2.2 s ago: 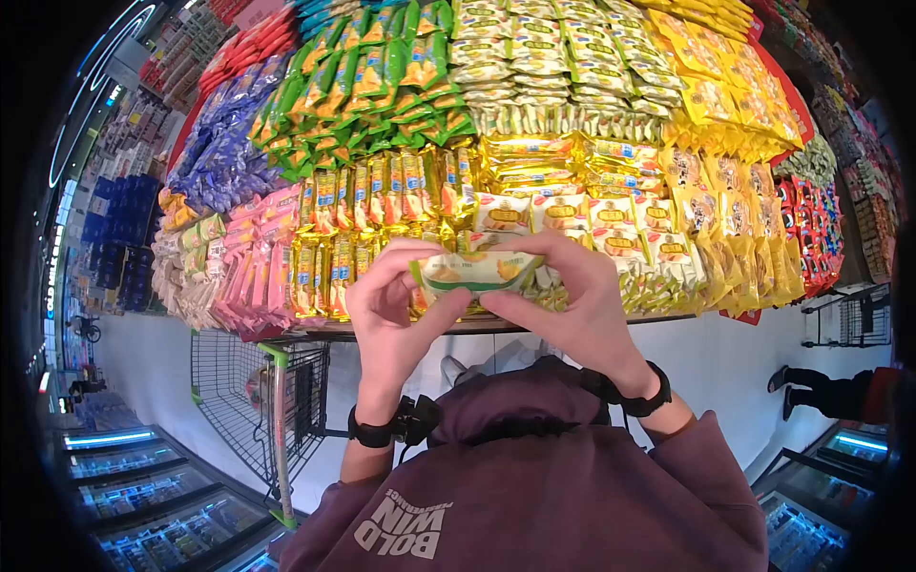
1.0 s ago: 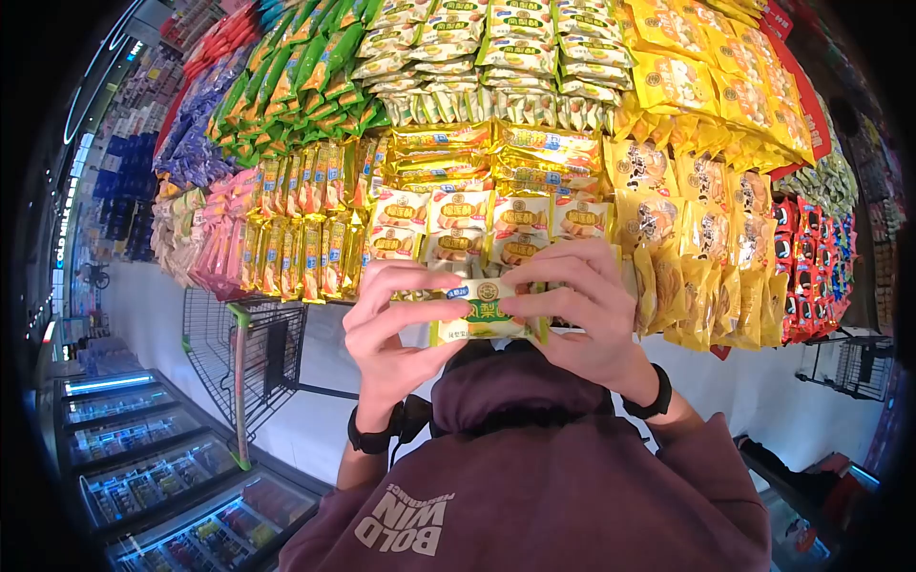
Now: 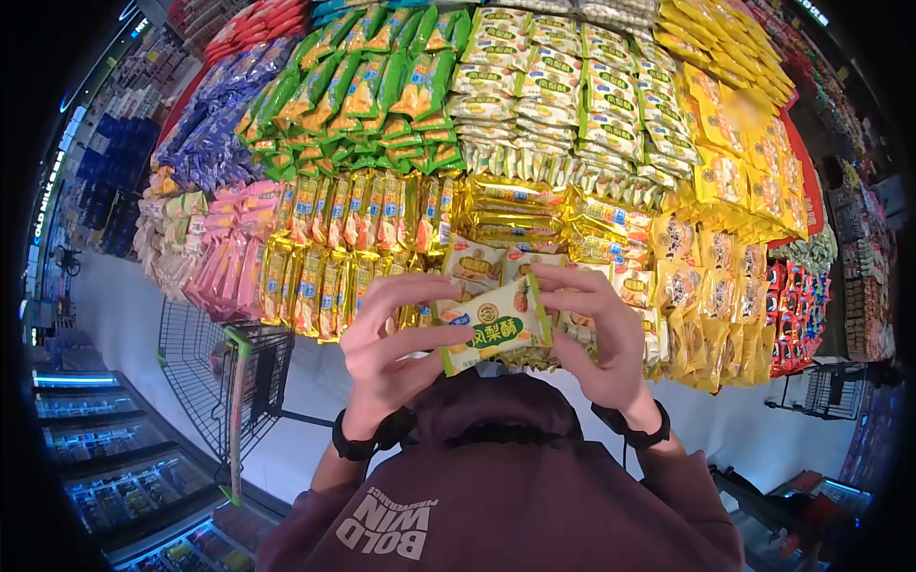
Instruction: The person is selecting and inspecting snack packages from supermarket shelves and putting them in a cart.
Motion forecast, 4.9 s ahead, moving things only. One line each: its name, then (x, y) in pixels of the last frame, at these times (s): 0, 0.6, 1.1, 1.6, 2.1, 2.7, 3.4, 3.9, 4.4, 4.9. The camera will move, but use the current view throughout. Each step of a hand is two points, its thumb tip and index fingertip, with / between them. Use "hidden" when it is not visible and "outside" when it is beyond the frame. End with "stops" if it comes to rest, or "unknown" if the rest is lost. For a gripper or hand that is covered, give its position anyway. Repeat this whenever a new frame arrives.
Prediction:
white and green pineapple cake packet: (492, 326) (414, 330) (553, 127) (612, 26) (565, 52) stops
left hand: (442, 342)/(466, 324) (396, 343)/(398, 334) (432, 242)/(442, 210) (515, 61)/(517, 38) (542, 50)/(548, 31) (543, 64)/(550, 42) (552, 65)/(560, 43) (594, 90)/(594, 66) (624, 152)/(635, 115) (631, 154)/(629, 112)
right hand: (552, 339)/(544, 300) (437, 348)/(411, 303) (570, 147)/(564, 102) (613, 36)/(620, 12) (571, 69)/(577, 46) (581, 79)/(588, 54) (580, 72)/(587, 55) (656, 74)/(654, 60) (670, 128)/(665, 108) (674, 68)/(669, 50)

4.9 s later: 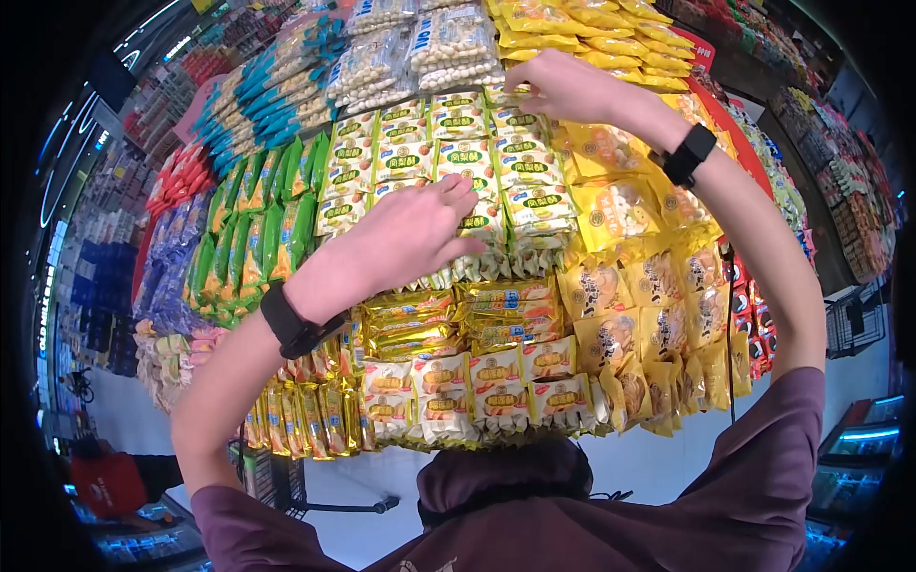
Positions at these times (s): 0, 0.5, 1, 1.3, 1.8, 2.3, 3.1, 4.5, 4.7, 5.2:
white and green pineapple cake packet: (505, 96) (505, 96) (506, 97) (497, 88) (455, 144) (456, 150) (470, 151) hidden hidden hidden
left hand: (476, 248)/(470, 198) (478, 246)/(469, 198) (476, 246)/(465, 203) (470, 243)/(458, 207) (463, 243)/(455, 209) (465, 244)/(457, 208) (477, 246)/(464, 154) (340, 558)/(339, 544) (312, 545)/(310, 535) (223, 507)/(222, 499)
right hand: (523, 108)/(512, 90) (519, 103)/(520, 86) (519, 105)/(521, 79) (514, 100)/(525, 77) (468, 157)/(459, 125) (468, 152)/(462, 133) (565, 131)/(559, 110) (283, 542)/(266, 533) (265, 541)/(254, 536) (230, 495)/(228, 492)

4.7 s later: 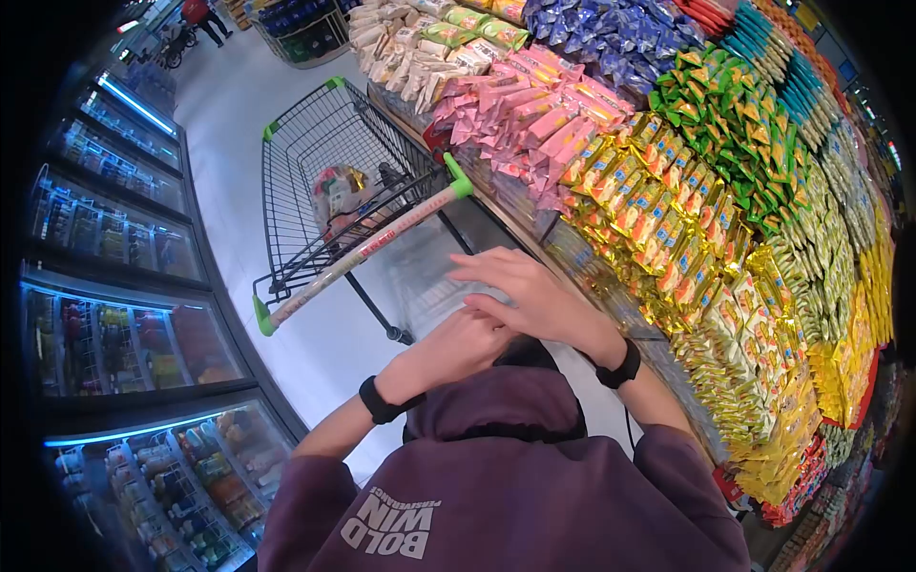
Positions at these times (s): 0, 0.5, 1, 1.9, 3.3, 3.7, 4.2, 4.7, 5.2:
long green snack bar packet: hidden hidden hidden hidden (363, 218) (361, 218) (355, 215) (317, 176) (363, 138)
blue and white cookie packet: hidden hidden hidden hidden (383, 202) (378, 197) (376, 198) (347, 162) (423, 118)
clear plastic bag of snacks: (351, 217) (351, 217) (352, 200) (377, 237) (371, 212) (367, 208) (365, 204) (351, 181) hidden
left hand: (493, 348)/(507, 335) (408, 195)/(418, 185) (343, 178)/(347, 184) (364, 245)/(365, 239) (353, 222)/(359, 227) (352, 224)/(359, 229) (352, 207)/(351, 215) (319, 164)/(313, 174) (339, 89)/(361, 116)
right hand: (476, 296)/(461, 275) (449, 194)/(439, 188) (332, 124)/(335, 125) (363, 216)/(371, 219) (379, 205)/(385, 198) (377, 199)/(382, 194) (376, 203)/(382, 197) (347, 169)/(350, 162) (413, 134)/(420, 96)

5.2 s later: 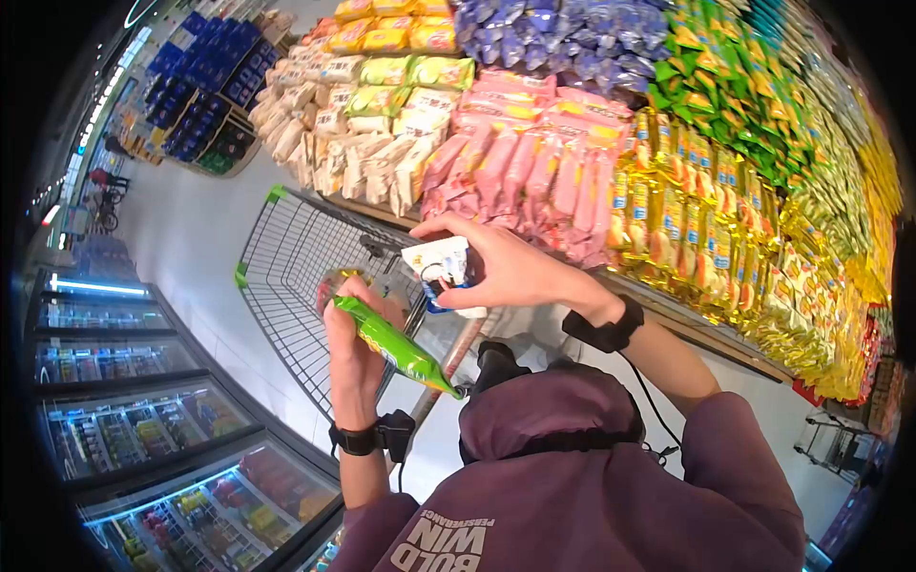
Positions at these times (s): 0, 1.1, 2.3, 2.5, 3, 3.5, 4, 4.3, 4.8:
long green snack bar packet: (396, 346) (728, 309) (755, 330) (755, 339) (757, 330) (739, 324) (706, 282) (703, 276) (715, 291)
blue and white cookie packet: (444, 275) (738, 376) hidden hidden (777, 389) (755, 375) (733, 350) stops
left hand: (328, 307)/(369, 308) (710, 291)/(703, 306) (740, 332)/(746, 292) (739, 346)/(748, 308) (738, 311)/(730, 313) (732, 316)/(724, 312) (691, 271)/(689, 259) (662, 292)/(676, 260) (667, 318)/(688, 272)
right hand: (447, 305)/(420, 241) (758, 306)/(727, 330) (751, 350)/(775, 328) (750, 353)/(776, 336) (766, 349)/(777, 323) (760, 321)/(751, 327) (730, 290)/(726, 290) (728, 285)/(728, 267) (737, 293)/(734, 260)

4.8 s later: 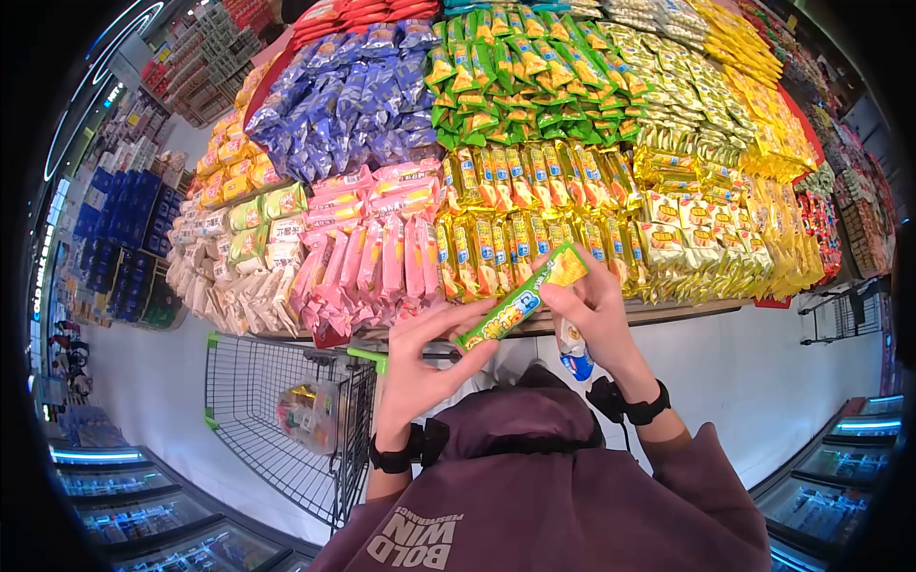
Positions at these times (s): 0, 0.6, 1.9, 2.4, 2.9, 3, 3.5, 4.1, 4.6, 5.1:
long green snack bar packet: (522, 302) (584, 249) (668, 189) (521, 46) (507, 54) (508, 54) (513, 50) hidden hidden hidden
blue and white cookie packet: (574, 350) (641, 323) (687, 169) (557, 19) (536, 41) (537, 42) (539, 45) (606, 94) (655, 171) (648, 202)
left hand: (485, 348)/(484, 300) (592, 298)/(568, 246) (635, 184)/(586, 115) (546, 74)/(528, 34) (518, 62)/(514, 46) (522, 62)/(516, 46) (534, 67)/(523, 45) (619, 106)/(609, 113) (648, 162)/(639, 157) (619, 181)/(615, 184)
right hand: (540, 294)/(537, 260) (597, 276)/(599, 271) (649, 146)/(634, 151) (509, 4)/(538, 16) (495, 36)/(513, 29) (497, 39)/(510, 30) (495, 33)/(509, 25) (577, 25)/(568, 50) (683, 166)/(685, 181) (676, 187)/(668, 198)

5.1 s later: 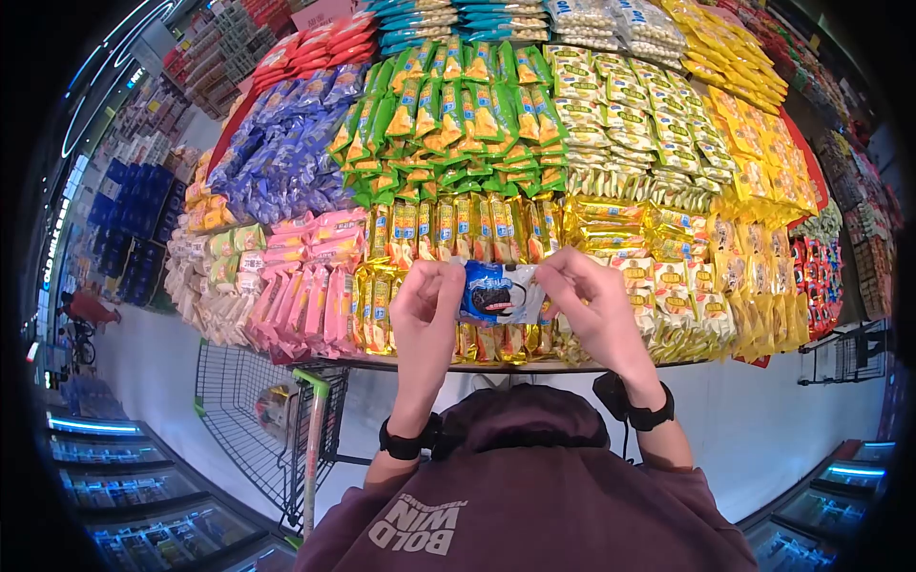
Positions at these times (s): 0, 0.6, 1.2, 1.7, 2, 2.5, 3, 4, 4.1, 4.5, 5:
blue and white cookie packet: (499, 292) (440, 331) (452, 355) (499, 359) (639, 357) (727, 390) (700, 414) (627, 433) (623, 427) (630, 415) (687, 389)
shopping cart with green corners: (272, 426) (272, 426) (272, 426) (272, 426) (272, 426) (272, 426) (275, 412) (287, 413) (289, 416) (300, 422) (320, 436)
left hand: (458, 272)/(460, 273) (400, 314)/(402, 323) (448, 371)/(436, 339) (488, 377)/(485, 365) (620, 375)/(629, 362) (721, 396)/(729, 382) (375, 463)/(344, 458) (338, 450)/(320, 453) (342, 449)/(328, 455) (371, 452)/(360, 459) (420, 465)/(407, 475)
right hand: (541, 274)/(539, 282) (475, 306)/(473, 305) (455, 371)/(460, 338) (520, 375)/(510, 366) (645, 376)/(655, 366) (733, 390)/(747, 375) (699, 421)/(705, 405) (628, 447)/(631, 413) (624, 441)/(626, 408) (630, 429)/(631, 397) (692, 401)/(686, 370)

